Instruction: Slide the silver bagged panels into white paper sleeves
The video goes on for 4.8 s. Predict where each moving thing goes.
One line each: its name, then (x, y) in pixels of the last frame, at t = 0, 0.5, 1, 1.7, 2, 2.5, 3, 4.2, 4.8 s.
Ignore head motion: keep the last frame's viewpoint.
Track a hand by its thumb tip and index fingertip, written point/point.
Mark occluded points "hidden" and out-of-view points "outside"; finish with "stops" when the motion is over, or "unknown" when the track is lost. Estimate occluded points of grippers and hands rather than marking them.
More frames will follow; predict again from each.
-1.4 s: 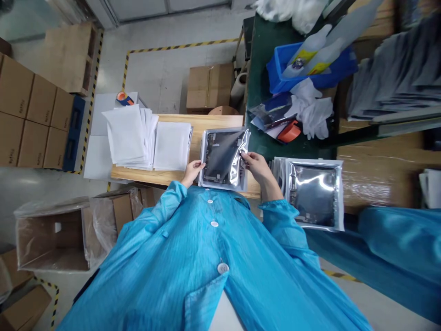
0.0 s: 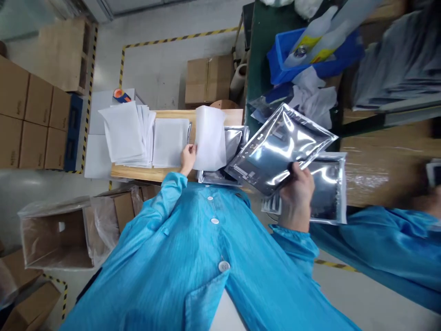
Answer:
silver bagged panel: (281, 150) (272, 168) (267, 176) (266, 172) (266, 173) (264, 176) (247, 151) (259, 152) (245, 140)
left hand: (194, 145)/(195, 148) (217, 156)/(212, 149) (217, 169)/(225, 164) (220, 171)/(219, 169) (216, 167)/(217, 168) (214, 168)/(215, 163) (215, 175)/(216, 172) unknown
right hand: (289, 163)/(293, 165) (286, 172)/(289, 172) (279, 166)/(280, 167) (278, 161)/(280, 162) (276, 164)/(276, 166) (275, 166)/(274, 167) (262, 145)/(266, 150) (258, 163)/(262, 161) (246, 153)/(247, 152)

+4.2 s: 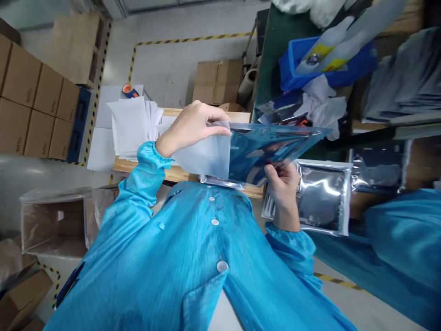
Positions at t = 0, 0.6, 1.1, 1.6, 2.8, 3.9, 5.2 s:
silver bagged panel: (265, 154) (253, 141) (270, 131) (288, 126) (257, 138) hidden hidden
white paper sleeve: hidden (217, 138) (255, 67) (253, 99) (216, 145) (236, 108) (262, 100)
right hand: (264, 165)/(267, 163) (253, 154)/(253, 153) (272, 139)/(264, 130) (276, 138)/(270, 133) (245, 150)/(247, 153) (243, 136)/(242, 130) (253, 133)/(252, 129)

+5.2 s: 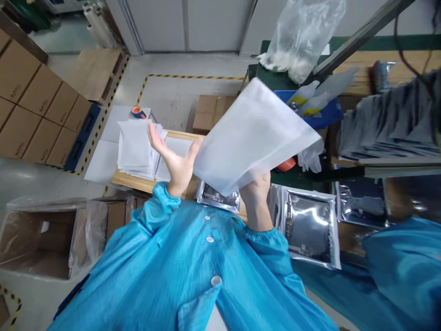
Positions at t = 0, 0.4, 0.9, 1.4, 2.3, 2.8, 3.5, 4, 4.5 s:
white paper sleeve: (254, 136) (206, 150) (174, 160) stops
silver bagged panel: (219, 195) (219, 195) (223, 180) (223, 178) (276, 194) (265, 202) (261, 188) (261, 176) (255, 174)
left hand: (200, 137)/(167, 120) (207, 185)/(203, 184) (185, 175)/(182, 181) (206, 184)/(202, 183) (204, 172)/(202, 162) (213, 179)/(224, 170) (216, 186)/(224, 181) (228, 194)/(224, 192) (219, 194)/(224, 186)
right hand: (246, 162)/(246, 158) (210, 162)/(214, 158) (238, 180)/(240, 178) (239, 176)/(242, 178) (283, 203)/(290, 205) (277, 205)/(281, 205) (269, 186)/(271, 182) (269, 171)/(273, 171) (262, 172)/(267, 170)

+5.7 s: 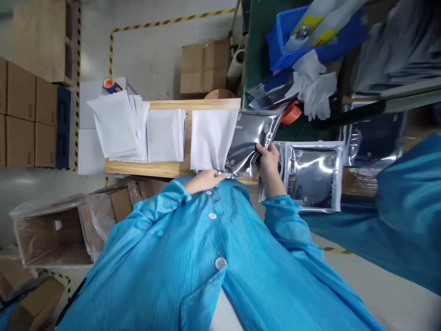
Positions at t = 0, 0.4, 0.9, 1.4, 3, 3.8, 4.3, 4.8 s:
silver bagged panel: (249, 143) (260, 144) (254, 148) (260, 149) (231, 160) (225, 158) (236, 157) (228, 167)
white paper sleeve: (213, 139) (232, 122) (230, 127) (241, 127) (214, 119) (219, 121) (234, 118) (241, 131)
left hand: (231, 176)/(223, 183) (216, 153)/(217, 154) (222, 152)/(218, 154) (227, 154)/(221, 153) (200, 135)/(199, 135) (203, 131)/(201, 129) (219, 128)/(218, 123) (218, 137)/(215, 131)
right hand: (255, 144)/(261, 143) (264, 153)/(268, 154) (258, 155)/(261, 153) (261, 155)/(262, 152) (270, 159)/(255, 160) (267, 160)/(252, 163) (280, 156)/(264, 159) (291, 152)/(275, 157)

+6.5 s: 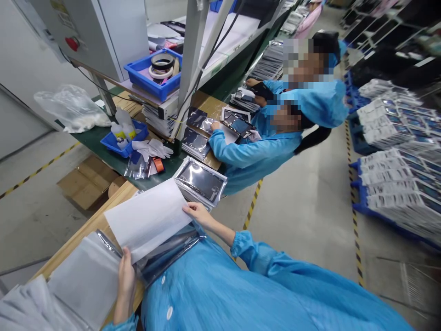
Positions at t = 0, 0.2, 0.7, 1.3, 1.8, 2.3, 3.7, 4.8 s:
silver bagged panel: (169, 252) (168, 251) (174, 262) hidden hidden hidden hidden hidden
white paper sleeve: (148, 219) (149, 216) (158, 230) (157, 240) (136, 242) hidden (90, 290) (90, 290)
silver bagged panel: hidden hidden (126, 212) (126, 212) (126, 212) (126, 212) (122, 250) hidden
left hand: (127, 246)/(136, 244) (127, 241)/(136, 236) (136, 264)/(146, 264) (148, 272)/(146, 271) (138, 280)/(133, 280) unknown
right hand: (182, 209)/(179, 212) (180, 204)/(180, 210) (184, 221)/(184, 223) (185, 229)/(184, 228) (168, 230)/(166, 227) (153, 215)/(154, 211) (153, 219)/(158, 214) unknown

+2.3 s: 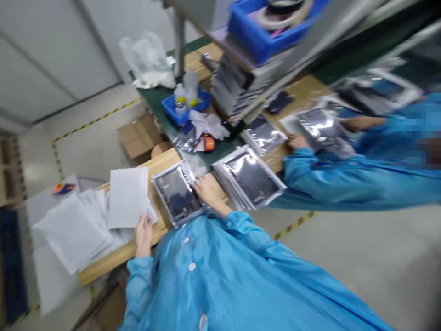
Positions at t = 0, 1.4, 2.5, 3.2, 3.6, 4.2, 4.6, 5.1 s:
silver bagged panel: (177, 193) (179, 194) hidden (217, 207) (214, 205) (207, 193) stops

